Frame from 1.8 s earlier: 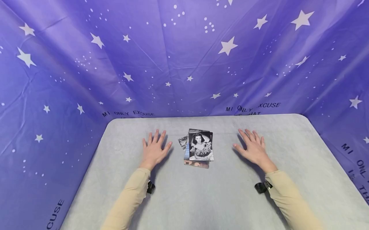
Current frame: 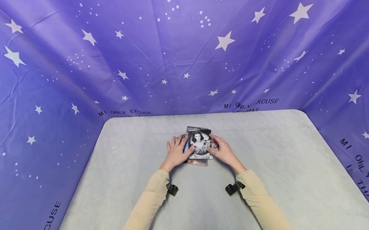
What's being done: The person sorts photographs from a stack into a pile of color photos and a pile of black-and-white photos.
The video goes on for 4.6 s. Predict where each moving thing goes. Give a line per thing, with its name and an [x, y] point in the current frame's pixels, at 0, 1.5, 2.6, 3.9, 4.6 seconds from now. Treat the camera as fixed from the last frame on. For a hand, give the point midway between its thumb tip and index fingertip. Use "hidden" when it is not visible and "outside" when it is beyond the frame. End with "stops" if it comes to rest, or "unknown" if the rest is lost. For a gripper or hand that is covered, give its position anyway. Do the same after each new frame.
black-and-white portrait photo of a woman: [200, 144] [218, 138] [238, 149] [242, 148] [242, 148]
left hand: [193, 142] [210, 136] [231, 147] [236, 145] [234, 146]
right hand: [212, 143] [230, 138] [252, 148] [255, 147] [254, 145]

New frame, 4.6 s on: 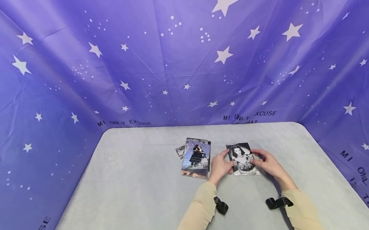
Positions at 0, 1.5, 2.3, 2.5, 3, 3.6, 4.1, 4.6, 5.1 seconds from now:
blue color photo of a couple on a ship: [196, 157] [196, 157] [197, 156] [197, 156] [196, 157] [197, 157] [197, 157] [193, 159] [186, 159]
left hand: [234, 156] [201, 150] [187, 151] [186, 152] [187, 153] [186, 154] [186, 155] [184, 157] [177, 158]
right hand: [255, 156] [221, 158] [215, 160] [214, 159] [212, 160] [211, 159] [211, 158] [206, 158] [198, 158]

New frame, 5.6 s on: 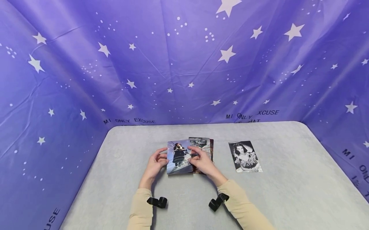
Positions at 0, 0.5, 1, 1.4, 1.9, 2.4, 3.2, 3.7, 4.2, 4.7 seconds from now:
blue color photo of a couple on a ship: [179, 157] [170, 157] [160, 158] stops
left hand: [170, 156] [160, 157] [151, 158] [147, 159] [148, 160] [147, 159] [151, 158] [158, 158] [169, 158] [183, 158]
right hand: [191, 155] [181, 156] [171, 157] [168, 158] [168, 159] [169, 160] [172, 162] [182, 158] [194, 153] [203, 152]

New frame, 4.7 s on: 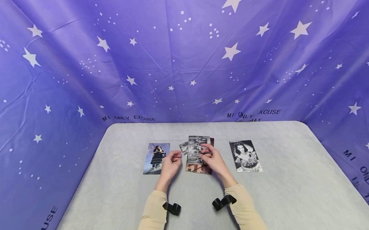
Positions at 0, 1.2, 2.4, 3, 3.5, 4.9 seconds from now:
black-and-white street scene photo: [199, 150] [200, 150] [203, 157] [210, 157] [215, 158] [236, 157]
left hand: [183, 157] [191, 155] [196, 159] [201, 158] [207, 159] [230, 157]
right hand: [203, 151] [214, 154] [217, 158] [222, 157] [228, 159] [251, 158]

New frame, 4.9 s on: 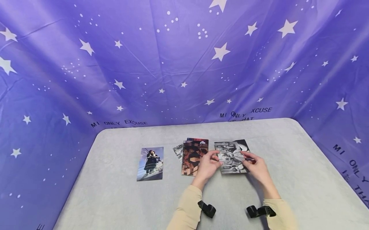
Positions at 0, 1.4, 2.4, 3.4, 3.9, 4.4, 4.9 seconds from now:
black-and-white street scene photo: [230, 157] [240, 157] stops
left hand: [225, 158] [234, 159] [230, 161] [210, 160] [195, 158] [187, 160] [186, 160]
right hand: [246, 157] [252, 160] [246, 159] [230, 160] [218, 161] [212, 162] [209, 162]

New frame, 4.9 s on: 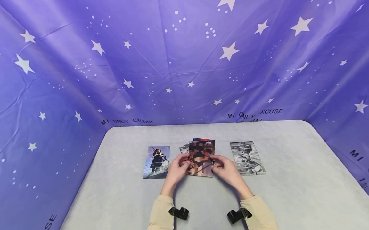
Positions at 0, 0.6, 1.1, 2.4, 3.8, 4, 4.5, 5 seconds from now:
reddish-brown color photo: [201, 160] [196, 160] [190, 161] [162, 162] [157, 163] stops
left hand: [192, 160] [186, 163] [179, 164] [151, 166] [145, 163] [145, 162] [152, 160] [171, 160]
right hand: [215, 163] [211, 163] [203, 161] [175, 164] [174, 164] [180, 164] [200, 161] [212, 161]

